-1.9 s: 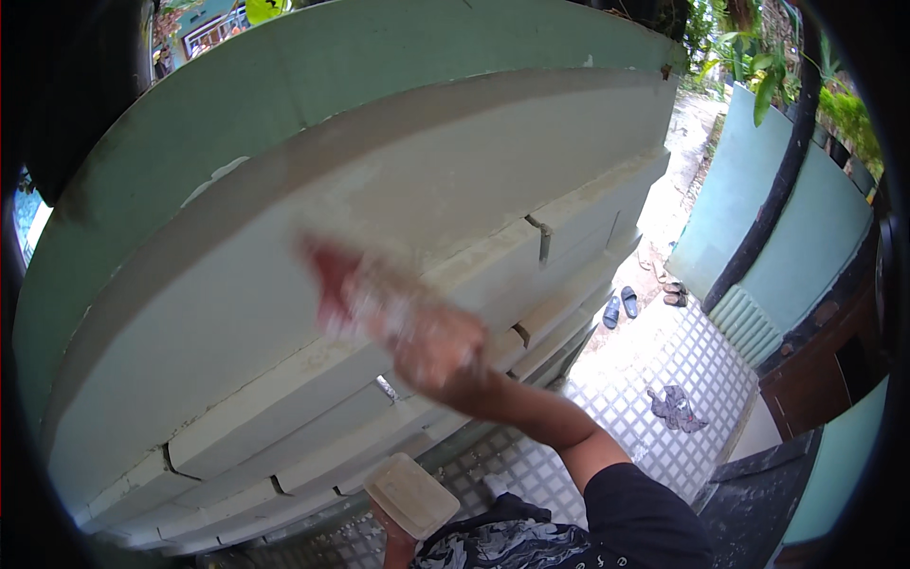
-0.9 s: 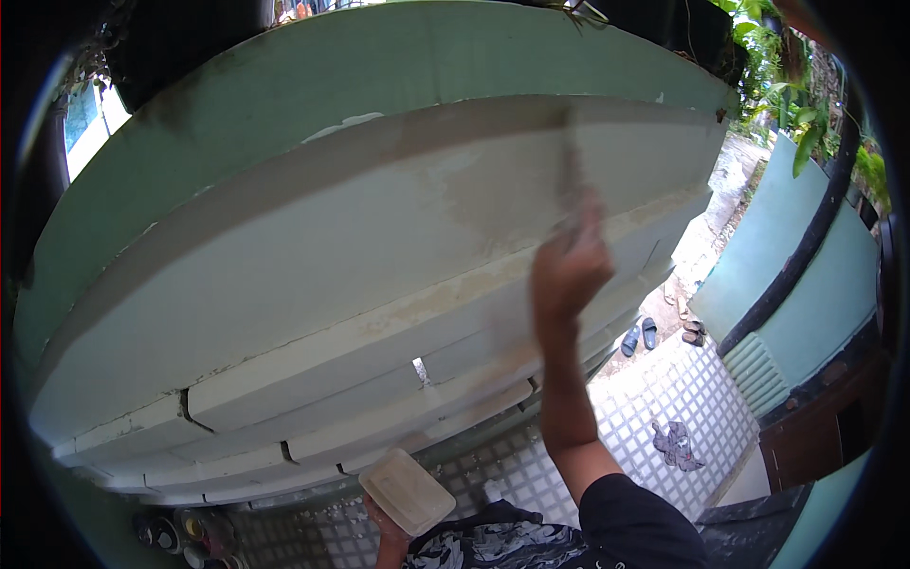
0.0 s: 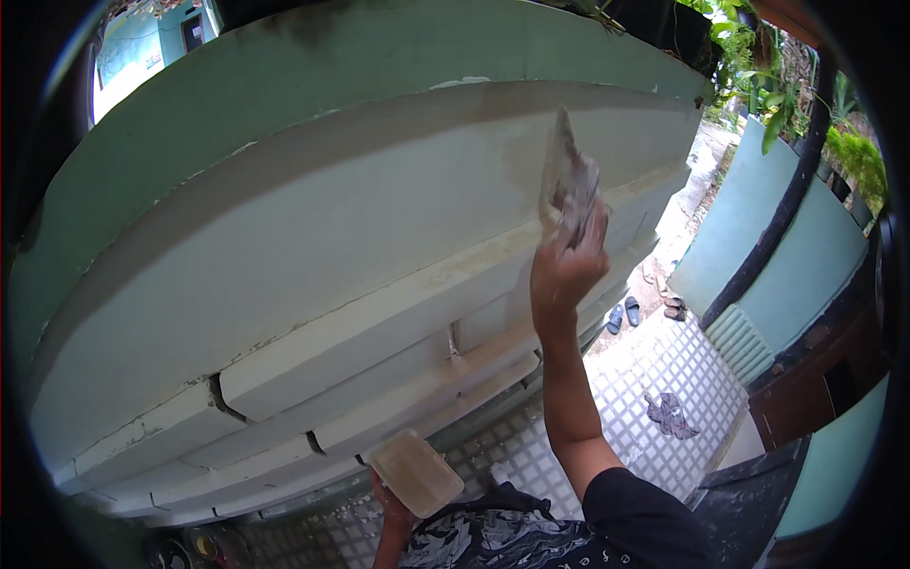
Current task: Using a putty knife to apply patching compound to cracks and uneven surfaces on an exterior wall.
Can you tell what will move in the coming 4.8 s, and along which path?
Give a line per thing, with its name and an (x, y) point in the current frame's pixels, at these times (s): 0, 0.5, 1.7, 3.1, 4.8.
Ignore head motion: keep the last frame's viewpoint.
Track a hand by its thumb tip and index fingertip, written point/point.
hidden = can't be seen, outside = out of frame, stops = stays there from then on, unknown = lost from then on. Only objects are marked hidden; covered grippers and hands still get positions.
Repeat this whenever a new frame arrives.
red putty knife: (570, 179) (448, 404) (475, 407) (428, 484) (563, 227)
rectangular plastic putty tray: (417, 474) (428, 469) (463, 423) (430, 477) hidden
left hand: (369, 462)/(407, 444) (379, 459)/(410, 442) (410, 437)/(444, 406) (370, 479)/(414, 453) unknown
right hand: (566, 217)/(586, 191) (461, 415)/(459, 394) (498, 418)/(483, 383) (433, 492)/(425, 463) (565, 260)/(589, 225)

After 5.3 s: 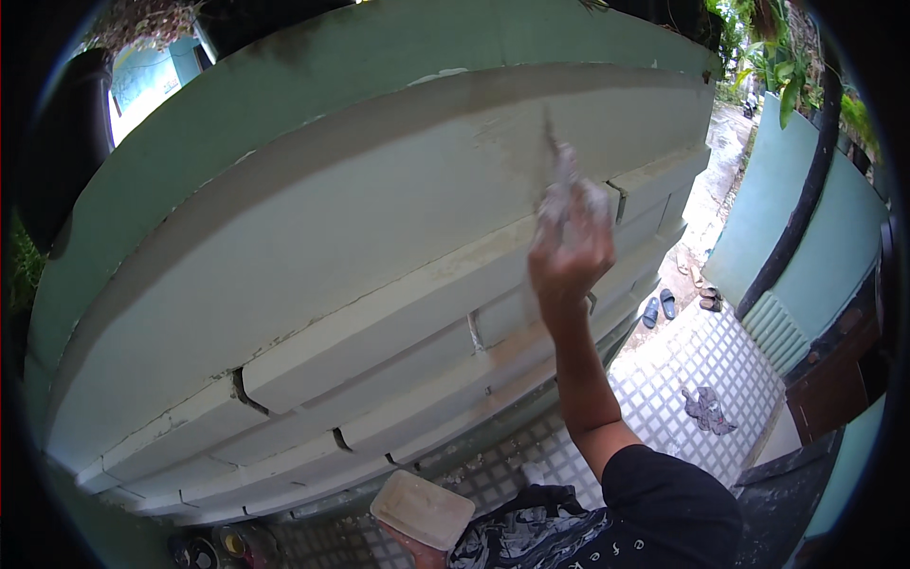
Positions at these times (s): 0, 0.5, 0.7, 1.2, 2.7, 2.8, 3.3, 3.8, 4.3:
red putty knife: (559, 171) (561, 157) (458, 172) (430, 177) (548, 170) (485, 221) (504, 192) (522, 172) (600, 162)
right hand: (542, 205)/(551, 169) (543, 196)/(557, 159) (477, 215)/(469, 176) (448, 224)/(428, 197) (565, 212)/(573, 175) (518, 251)/(515, 210) (526, 236)/(521, 197) (533, 224)/(533, 185) (603, 187)/(611, 157)

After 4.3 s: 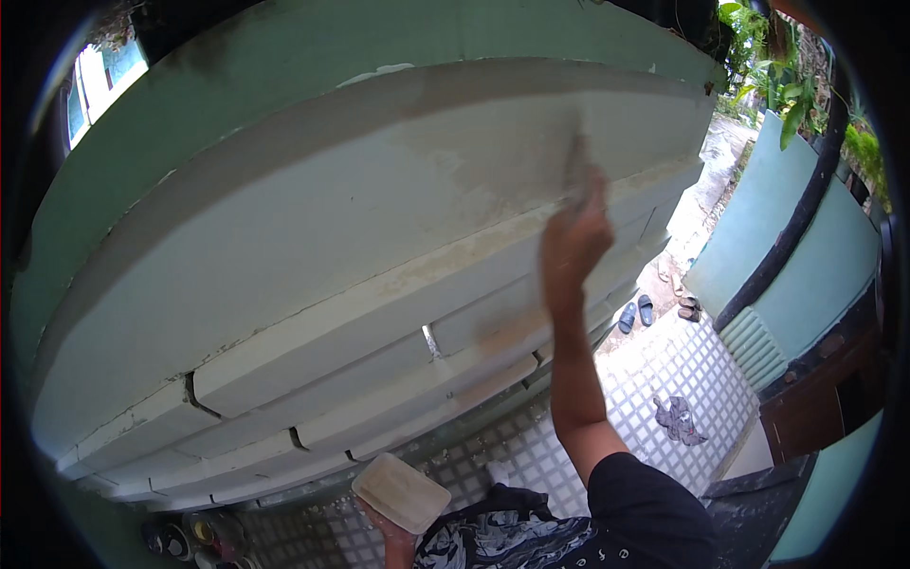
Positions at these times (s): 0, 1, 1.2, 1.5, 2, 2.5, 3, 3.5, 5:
red putty knife: (577, 171) (554, 180) (500, 187) (442, 192) (300, 281) (334, 250) (322, 203) (426, 213) (331, 214)
rectangular plastic putty tray: (401, 494) (395, 494) (393, 498) (390, 499) (388, 508) (384, 508) stops
left hand: (353, 499)/(378, 472) (346, 498)/(374, 469) (343, 500)/(372, 473) (339, 502)/(367, 476) (338, 510)/(366, 484) (336, 508)/(364, 484) (334, 509)/(359, 483) stops
right hand: (578, 199)/(590, 166) (554, 222)/(581, 187) (502, 228)/(519, 191) (461, 249)/(446, 211) (347, 311)/(307, 273) (357, 300)/(343, 272) (360, 262)/(318, 222) (442, 270)/(442, 226) (390, 247)/(360, 214)

